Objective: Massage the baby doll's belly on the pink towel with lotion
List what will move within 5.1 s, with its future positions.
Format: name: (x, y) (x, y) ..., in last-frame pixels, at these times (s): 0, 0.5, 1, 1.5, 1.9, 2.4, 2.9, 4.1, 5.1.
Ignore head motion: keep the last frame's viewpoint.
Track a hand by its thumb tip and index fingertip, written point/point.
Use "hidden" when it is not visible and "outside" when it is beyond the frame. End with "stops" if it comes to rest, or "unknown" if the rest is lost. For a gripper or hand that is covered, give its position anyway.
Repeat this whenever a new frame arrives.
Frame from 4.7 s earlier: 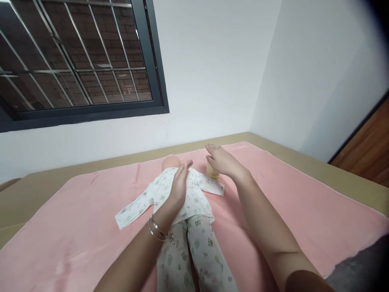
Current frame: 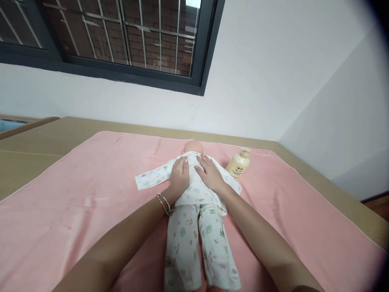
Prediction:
left hand: (186, 161)/(189, 157) (188, 162)/(190, 157) (190, 166)/(193, 159) (193, 164)/(192, 156) (198, 169)/(197, 165) (197, 160)/(196, 164) (196, 163)/(194, 157) (197, 171)/(192, 165) (194, 165)/(192, 157)
right hand: (196, 167)/(196, 157) (195, 167)/(193, 158) (197, 166)/(201, 157) (197, 171)/(197, 163) (200, 164)/(200, 156) (202, 167)/(201, 170) (201, 165)/(199, 158) stops

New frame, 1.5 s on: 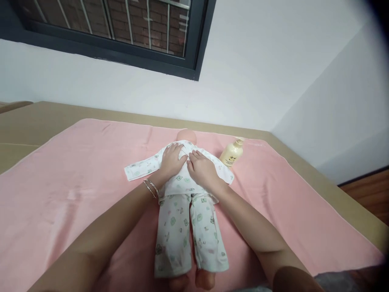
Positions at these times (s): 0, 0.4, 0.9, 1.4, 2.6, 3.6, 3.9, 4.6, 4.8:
left hand: (185, 155)/(184, 146) (190, 159)/(189, 155) (189, 150)/(188, 154) (188, 153)/(186, 147) (189, 161)/(184, 155) (186, 155)/(184, 147) (186, 155)/(184, 147) (188, 161)/(188, 155) (187, 158)/(186, 151)
right hand: (189, 161)/(189, 153) (193, 154)/(193, 146) (194, 158)/(193, 161) (193, 155)/(191, 148) (192, 156)/(192, 148) (190, 156)/(191, 146) (190, 156)/(192, 147) (193, 158)/(192, 147) (192, 161)/(189, 151)

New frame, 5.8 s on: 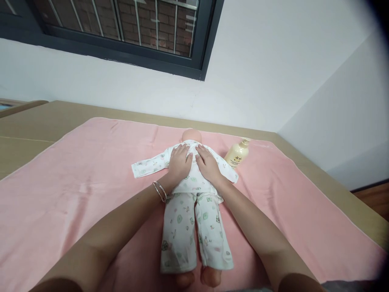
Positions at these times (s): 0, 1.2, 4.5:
left hand: (190, 153)/(190, 147) (190, 154)/(190, 147) (236, 127)/(236, 130)
right hand: (197, 156)/(194, 147) (197, 156)/(194, 147) outside

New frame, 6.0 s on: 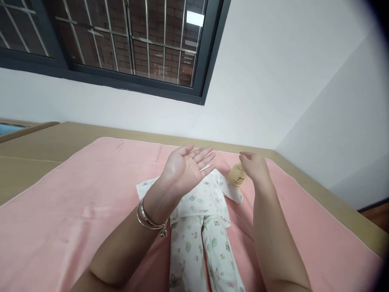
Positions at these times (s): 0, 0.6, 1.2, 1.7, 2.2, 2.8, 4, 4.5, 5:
left hand: (195, 147)/(204, 144) (213, 153)/(221, 147) (202, 151)/(222, 151) (220, 165)/(240, 164) (188, 148)/(207, 145) (190, 168)/(191, 163) (195, 175)/(196, 167) (192, 170)/(189, 162) (198, 178)/(195, 167)
right hand: (244, 156)/(240, 152) (232, 170)/(230, 150) (211, 183)/(209, 155) (221, 170)/(225, 144) (193, 204)/(201, 161) (198, 174)/(198, 164) (202, 173)/(202, 163) (197, 183)/(196, 170) (203, 175)/(203, 166)

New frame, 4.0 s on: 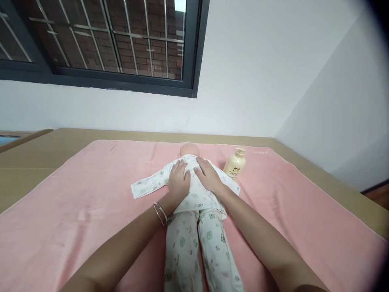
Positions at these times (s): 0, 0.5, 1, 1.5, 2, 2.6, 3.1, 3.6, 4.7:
left hand: (188, 171)/(188, 163) (185, 166)/(182, 158) (191, 174)/(188, 164) (187, 168)/(186, 161) (190, 174)/(191, 167) (188, 168)/(183, 161) (188, 169)/(185, 162) (188, 170)/(183, 161) (191, 168)/(188, 166)
right hand: (195, 168)/(195, 158) (189, 179)/(189, 166) (196, 171)/(196, 162) (193, 170)/(196, 159) (195, 170)/(197, 160) (190, 185)/(191, 170) (195, 170)/(195, 162) (195, 171)/(195, 162) (194, 177)/(194, 169)

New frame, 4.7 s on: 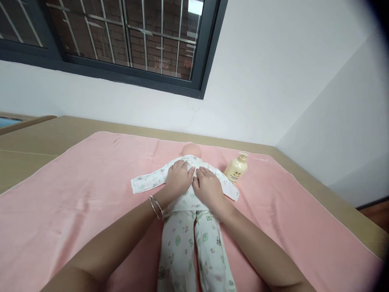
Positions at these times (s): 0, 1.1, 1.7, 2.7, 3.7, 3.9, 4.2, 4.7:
left hand: (193, 167)/(189, 165) (191, 168)/(188, 160) (195, 176)/(194, 167) (189, 168)/(187, 160) stops
right hand: (196, 177)/(195, 169) (193, 174)/(196, 161) (198, 168)/(197, 161) (196, 169)/(198, 160) (201, 169)/(202, 161) (198, 171)/(200, 158) (198, 171)/(200, 159) (194, 174)/(193, 162)

